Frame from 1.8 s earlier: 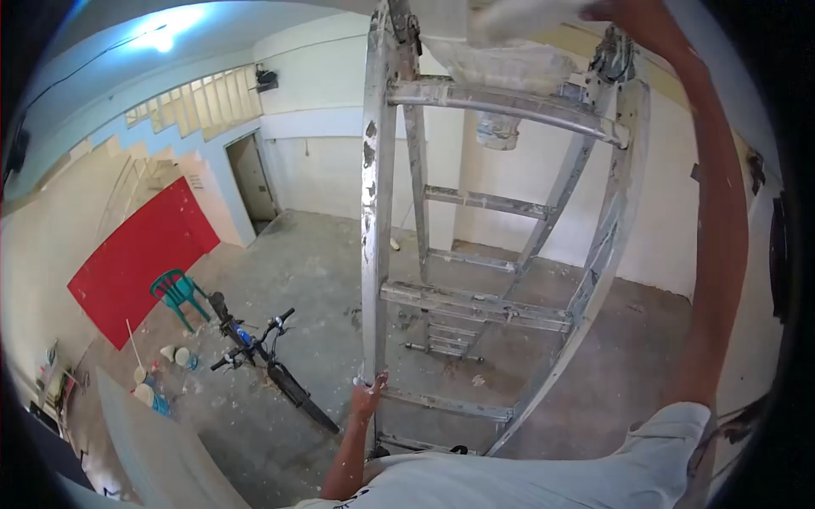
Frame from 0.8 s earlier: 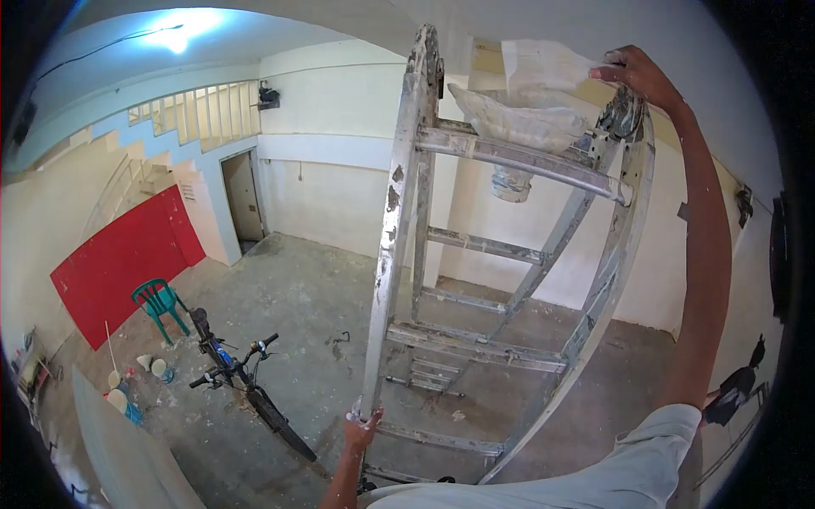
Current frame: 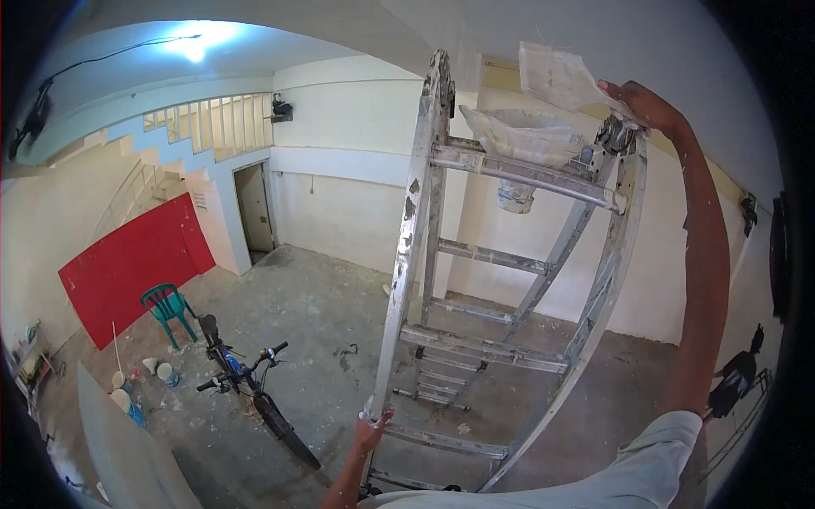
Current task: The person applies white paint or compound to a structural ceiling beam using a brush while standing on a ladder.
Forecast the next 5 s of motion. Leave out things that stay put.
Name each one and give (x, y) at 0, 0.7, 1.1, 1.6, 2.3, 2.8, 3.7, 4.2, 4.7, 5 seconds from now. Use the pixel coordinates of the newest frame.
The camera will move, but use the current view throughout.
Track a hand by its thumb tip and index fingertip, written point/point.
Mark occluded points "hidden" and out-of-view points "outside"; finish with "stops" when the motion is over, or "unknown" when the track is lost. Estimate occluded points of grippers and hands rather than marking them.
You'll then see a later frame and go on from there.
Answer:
wide paint brush coated in white: (568, 80) (553, 96) (559, 85) (551, 108) (553, 109) (556, 87) hidden hidden hidden hidden
left hand: (390, 412)/(384, 403) (390, 412)/(384, 402) (390, 413)/(381, 401) (390, 413)/(382, 401) (392, 414)/(384, 403) (394, 419)/(389, 407) (364, 431)/(354, 416) (379, 435)/(364, 420) unknown
right hand: (604, 87)/(619, 103) (590, 101)/(610, 116) (599, 99)/(613, 116) (588, 117)/(604, 119) (585, 122)/(619, 141) (595, 103)/(595, 106) (35, 227)/(66, 211) unknown

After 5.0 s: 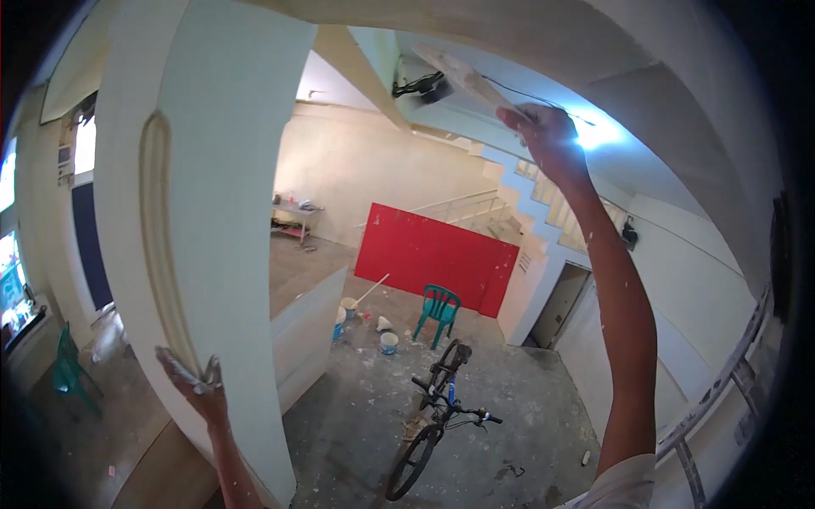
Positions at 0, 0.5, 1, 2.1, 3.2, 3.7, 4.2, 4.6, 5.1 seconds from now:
wide paint brush coated in white: (469, 80) (371, 20) (584, 88) (579, 123) (559, 98) (610, 86) (546, 117) (525, 58) (485, 17)
left hand: (211, 360)/(164, 352) (212, 371)/(172, 364) stops
right hand: (505, 113)/(518, 129) (391, 44)/(416, 58) (593, 135)/(579, 141) (595, 158)/(599, 173) (541, 137)/(555, 131) (566, 127)/(593, 116) (523, 155)/(541, 141) (502, 102)/(516, 86) (469, 72)/(480, 50)

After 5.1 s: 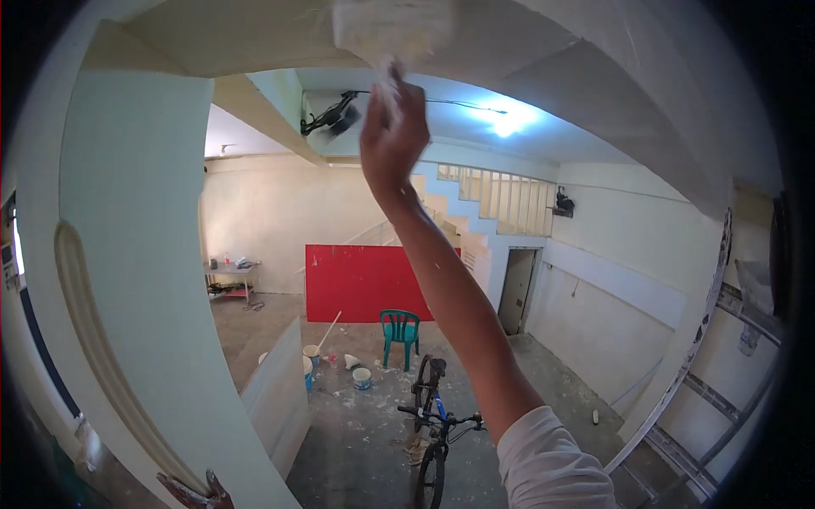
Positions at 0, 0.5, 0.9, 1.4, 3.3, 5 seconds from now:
wide paint brush coated in white: (391, 32) (486, 129) (465, 100) (268, 80) (504, 461) (212, 39)
left hand: (212, 472)/(167, 479) (213, 472)/(168, 482) (204, 474)/(168, 477) (204, 474)/(168, 478) outside (249, 39)/(278, 56)
right hand: (381, 99)/(390, 71) (465, 183)/(477, 168) (457, 145)/(469, 131) (312, 145)/(305, 111) (507, 488)/(503, 489) (620, 442)/(650, 443)

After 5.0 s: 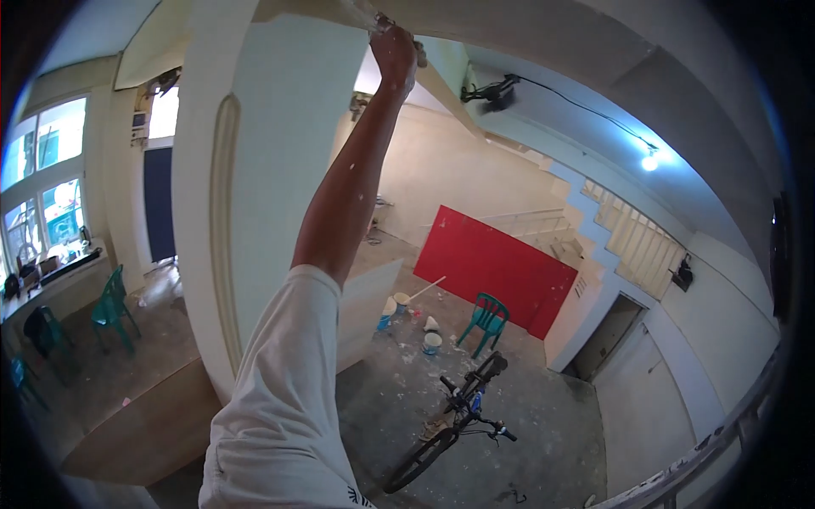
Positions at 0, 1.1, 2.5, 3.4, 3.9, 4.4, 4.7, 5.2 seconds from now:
wide paint brush coated in white: (358, 11) (344, 29) (461, 13) (384, 63) (339, 24) (451, 39) (347, 15) (453, 23)
left hand: (385, 16)/(406, 30) (386, 53)/(401, 54) (501, 54)/(494, 46) (422, 93)/(433, 93) (364, 13)/(380, 18) (461, 77)/(470, 93) (376, 8)/(404, 16) (492, 76)/(495, 71)

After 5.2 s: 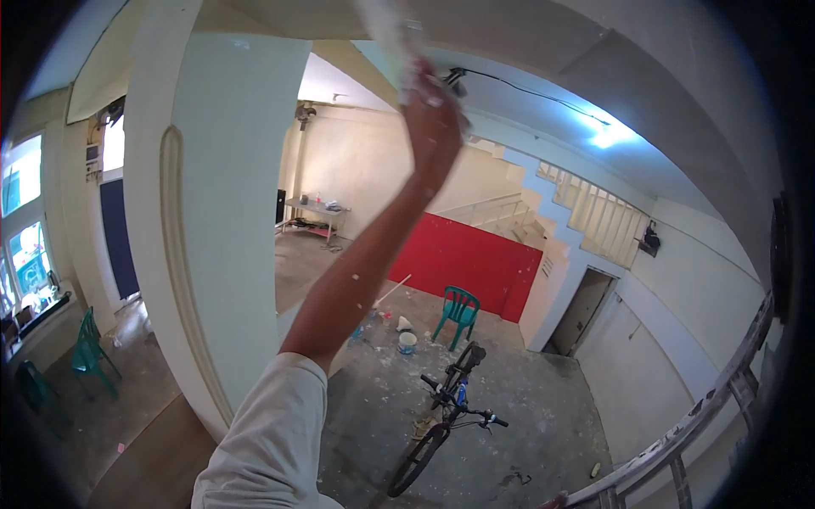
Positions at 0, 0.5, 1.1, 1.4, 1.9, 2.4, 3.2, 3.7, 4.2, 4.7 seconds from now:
wide paint brush coated in white: (388, 27) (456, 33) (293, 63) (309, 48) (389, 97) (296, 55) (330, 83) (377, 63) (375, 42) (595, 142)
left hand: (432, 78)/(436, 72) (507, 89)/(492, 70) (317, 79)/(334, 83) (333, 55)/(344, 58) (398, 127)/(395, 130) (321, 76)/(316, 82) (369, 106)/(371, 105) (394, 101)/(377, 93) (415, 75)/(414, 83) (564, 177)/(562, 146)

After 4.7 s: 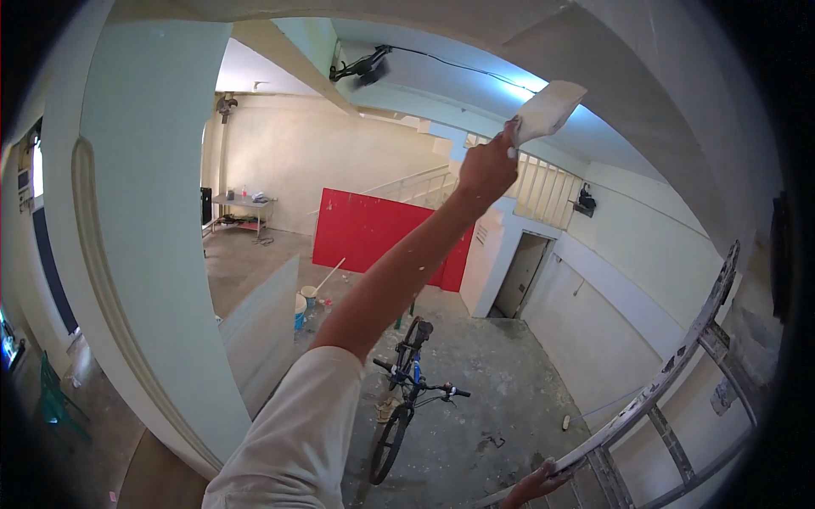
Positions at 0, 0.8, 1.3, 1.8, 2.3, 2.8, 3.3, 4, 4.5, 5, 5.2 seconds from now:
wide paint brush coated in white: (544, 113) (226, 38) (396, 28) (484, 137) (197, 60) (325, 7) (372, 355) (414, 424) (505, 446) (495, 440) (436, 410)
left hand: (510, 150)/(507, 118) (261, 58)/(258, 66) (437, 78)/(437, 69) (498, 179)/(500, 178) (239, 77)/(233, 83) (351, 73)/(352, 68) (382, 384)/(388, 385) (412, 454)/(411, 455) (485, 488)/(489, 487) (250, 383)/(214, 384) (145, 373)/(112, 374)
right hand: (554, 462)/(574, 468) (555, 460)/(576, 469) (550, 461)/(574, 470) (548, 464)/(574, 470) (548, 459)/(572, 467) (546, 459)/(573, 466) (549, 460)/(579, 459) (503, 480)/(540, 479) (493, 489)/(499, 476) (488, 481)/(492, 472) (445, 451)/(447, 441)

